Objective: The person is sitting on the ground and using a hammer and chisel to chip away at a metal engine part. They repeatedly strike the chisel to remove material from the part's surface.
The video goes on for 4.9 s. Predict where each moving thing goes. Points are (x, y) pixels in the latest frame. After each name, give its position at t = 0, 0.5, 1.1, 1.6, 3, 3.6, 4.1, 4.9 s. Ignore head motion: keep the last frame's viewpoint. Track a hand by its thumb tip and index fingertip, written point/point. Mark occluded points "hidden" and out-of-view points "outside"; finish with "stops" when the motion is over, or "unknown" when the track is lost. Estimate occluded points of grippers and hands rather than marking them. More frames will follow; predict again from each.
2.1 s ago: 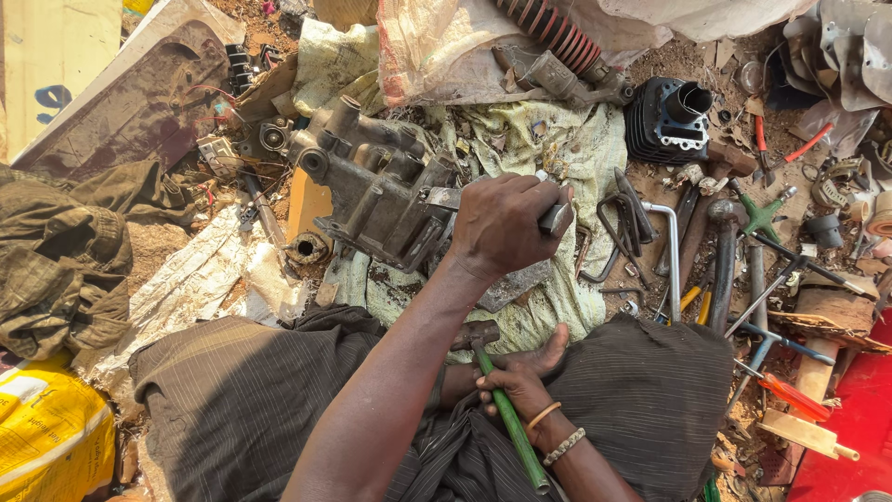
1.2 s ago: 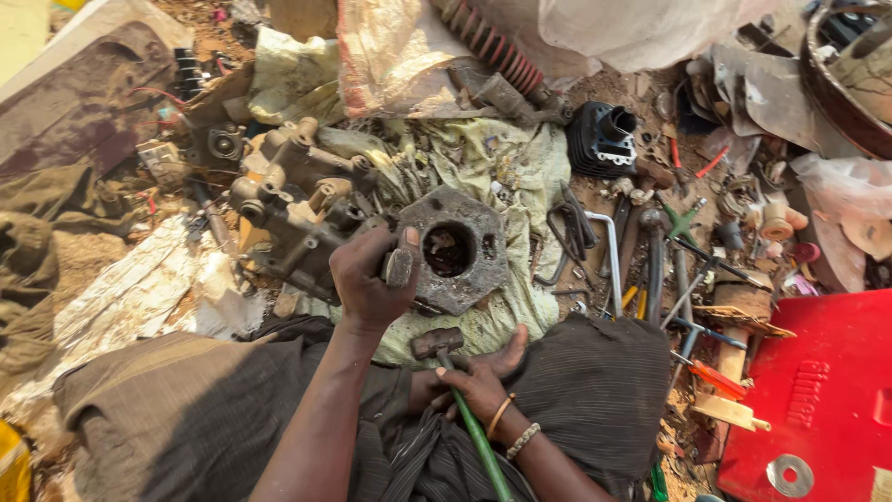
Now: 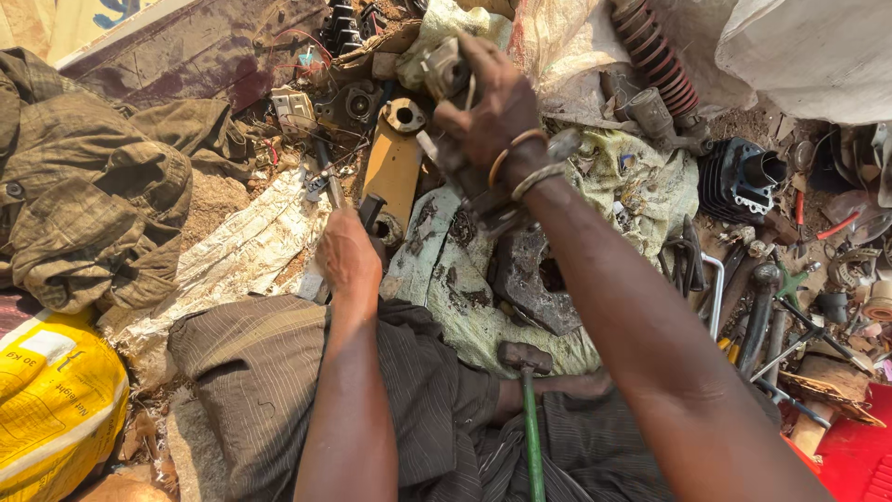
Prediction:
green-handled hammer: (530, 416) (530, 416) (530, 416) (530, 416) (554, 408) outside (867, 426) outside
steel chisel: (360, 226) (448, 275) (338, 255) (376, 253) (631, 219) (634, 221) (632, 241) (639, 230)
grey metal engine casing: (481, 139) (506, 111) (507, 210) (521, 202) (546, 238) stops
left hand: (354, 226)/(358, 228) (456, 267)/(454, 262) (368, 227)/(371, 232) (403, 239)/(410, 245) (685, 220)/(669, 221) (689, 223)/(673, 219) (690, 239)/(662, 249) (698, 237)/(681, 228)
right hand: (442, 100)/(463, 22) (512, 53)/outside (459, 209)/(459, 141) (457, 215)/(495, 153) (533, 370)/(532, 379) (778, 322)/(759, 304) (869, 407)/(858, 375) (809, 327)/(792, 303)

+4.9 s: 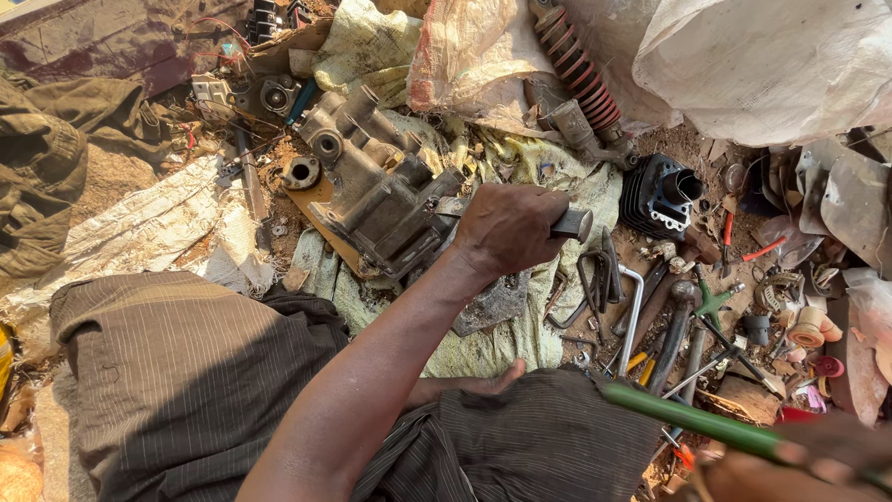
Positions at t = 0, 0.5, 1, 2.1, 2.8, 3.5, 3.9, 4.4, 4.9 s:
green-handled hammer: (780, 446) (707, 434) (734, 445) (668, 432) (669, 423) (677, 434) (675, 434) (542, 390) (531, 364)
steel chisel: (513, 216) (502, 249) (498, 230) (480, 247) (467, 266) (467, 275) (465, 271) (455, 267) (456, 258)
left hand: (566, 225)/(551, 216) (561, 253)/(529, 261) (549, 234)/(529, 237) (529, 251)/(510, 255) (522, 274)/(497, 273) (516, 284)/(496, 283) (523, 279)/(494, 277) (511, 277)/(493, 273) (509, 261)/(480, 261)
right hand: (631, 305)/(627, 284) (709, 429)/(690, 401) (723, 442)/(696, 416) (687, 430)/(652, 434) (683, 413)/(651, 422) (695, 422)/(660, 427) (693, 425)/(658, 432) (562, 376)/(541, 396) (553, 359)/(533, 382)

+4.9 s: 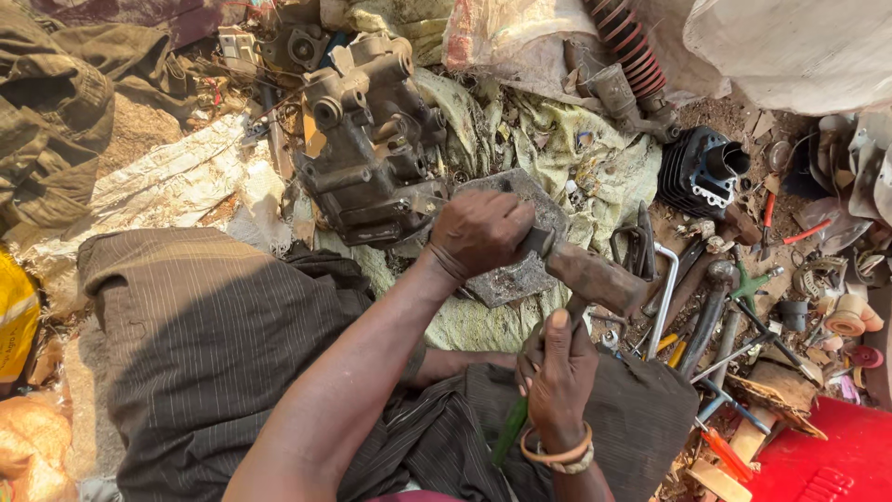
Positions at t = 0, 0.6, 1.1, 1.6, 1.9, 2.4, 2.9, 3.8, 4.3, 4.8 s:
green-handled hammer: (557, 342) (660, 415) (579, 385) (474, 389) (481, 392) (484, 391) (484, 391) (515, 300) (586, 278) (563, 303)
steel chisel: (488, 226) (481, 249) (445, 228) (261, 145) (271, 83) (362, 27) (336, 127) outside (45, 92) (108, 95)
grey metal engine casing: (369, 146) (369, 146) (369, 146) (385, 144) (377, 118) (422, 108) (410, 171) (411, 102) stops
left hand: (544, 232)/(512, 230) (530, 247)/(524, 241) (508, 198)/(488, 189) (343, 150)/(350, 78) (347, 97)/(346, 20) (412, 29)/outside (378, 143)/(347, 68) unknown
right hand: (585, 335)/(561, 357) (673, 386)/(638, 395) (585, 348)/(561, 367) (459, 363)/(454, 370) (451, 359)/(477, 323) (448, 137)/(482, 91) (445, 205)/(485, 145) (543, 394)/(534, 378) (575, 364)/(582, 332) (575, 385)/(559, 361)

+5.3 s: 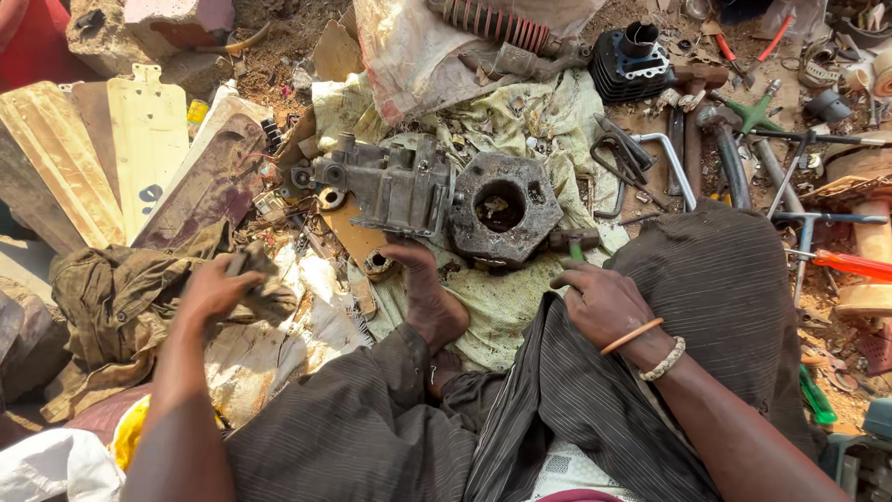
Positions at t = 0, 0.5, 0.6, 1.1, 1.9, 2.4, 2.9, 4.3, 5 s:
green-handled hammer: (578, 262) (569, 263) (568, 268) (560, 260) (553, 259) (565, 274) (559, 252) (580, 321) (617, 342)
steel chisel: (233, 268) (505, 163) (484, 131) (329, 276) (373, 230) (344, 251) (397, 250) (497, 171) (487, 160)
small dirty rag: (268, 290) (548, 154) (532, 109) (384, 283) (406, 248) (394, 258) (375, 229) (347, 252) (347, 252)
olive-brown shirt: (132, 307) (207, 272) stops
left hand: (260, 275)/(253, 271) (540, 173)/(537, 161) (520, 140)/(516, 129) (347, 288)/(329, 278) (396, 238)/(373, 237) (346, 251)/(337, 244) (398, 255)/(394, 252) (542, 155)/(524, 166) (527, 125)/(514, 122)
right hand: (574, 291)/(558, 288) (577, 296)/(563, 293) (581, 297)/(566, 296) (564, 301)/(554, 292) (567, 302)/(554, 299) (567, 295)/(557, 294) (566, 294)/(561, 299) (558, 295)/(543, 298) (598, 281)/(587, 294)

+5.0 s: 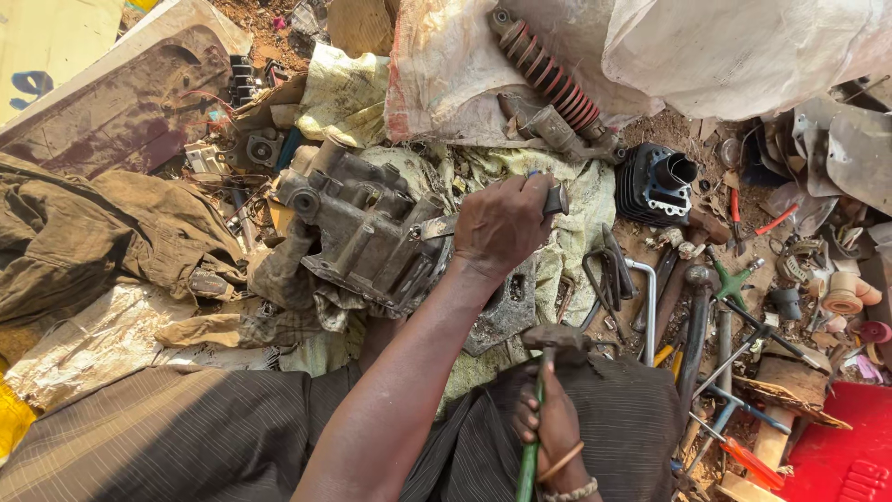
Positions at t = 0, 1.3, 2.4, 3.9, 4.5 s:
green-handled hammer: (538, 404) (833, 377) (790, 291) (527, 431) (509, 424)
steel chisel: (495, 213) (494, 216) (483, 204) (301, 383) (251, 362)
left hand: (557, 194)/(543, 183) (552, 190)/(530, 203) (539, 165)/(518, 183) (318, 362)/(307, 372) (266, 339)/(254, 363)
right hand: (554, 366)/(537, 376) (849, 290)/(810, 321) (775, 238)/(730, 267) (524, 378)/(512, 399) outside

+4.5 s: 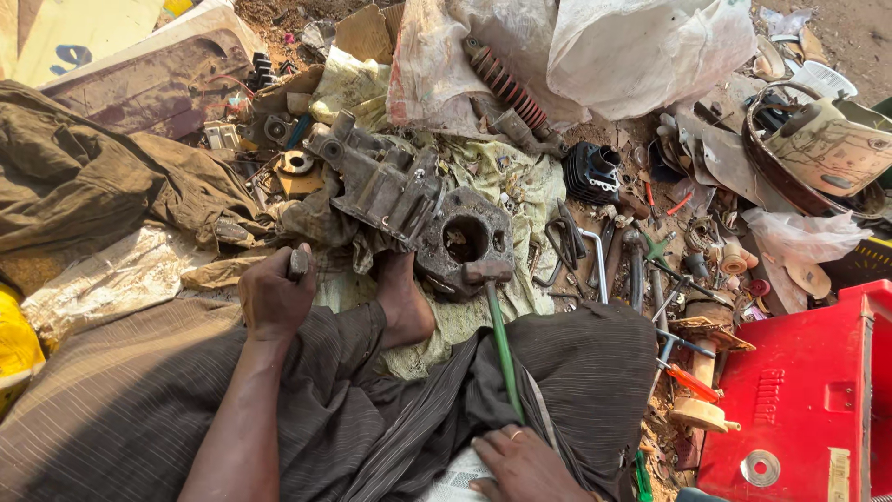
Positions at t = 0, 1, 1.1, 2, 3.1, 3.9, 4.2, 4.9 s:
green-handled hammer: (499, 330) (478, 325) (476, 325) (494, 324) (583, 301) (631, 297) (585, 294) (527, 282)
steel chisel: (295, 265) (283, 254) (285, 251) (450, 212) (448, 214) (434, 188) (454, 218) (446, 203)
left hand: (311, 244)/(297, 267) (304, 230)/(294, 265) (308, 230)/(299, 262) (485, 239)/(480, 232) (478, 223)/(471, 228) (473, 203)/(460, 209) (485, 229)/(475, 236) (493, 214)/(475, 219)
right hand: (469, 487)/(478, 459) (465, 331)/(489, 304) (468, 330)/(487, 299) (489, 283)/(471, 291) (606, 282)/(585, 288) (643, 282)/(625, 288) (613, 282)/(590, 281) (549, 253)/(532, 266)

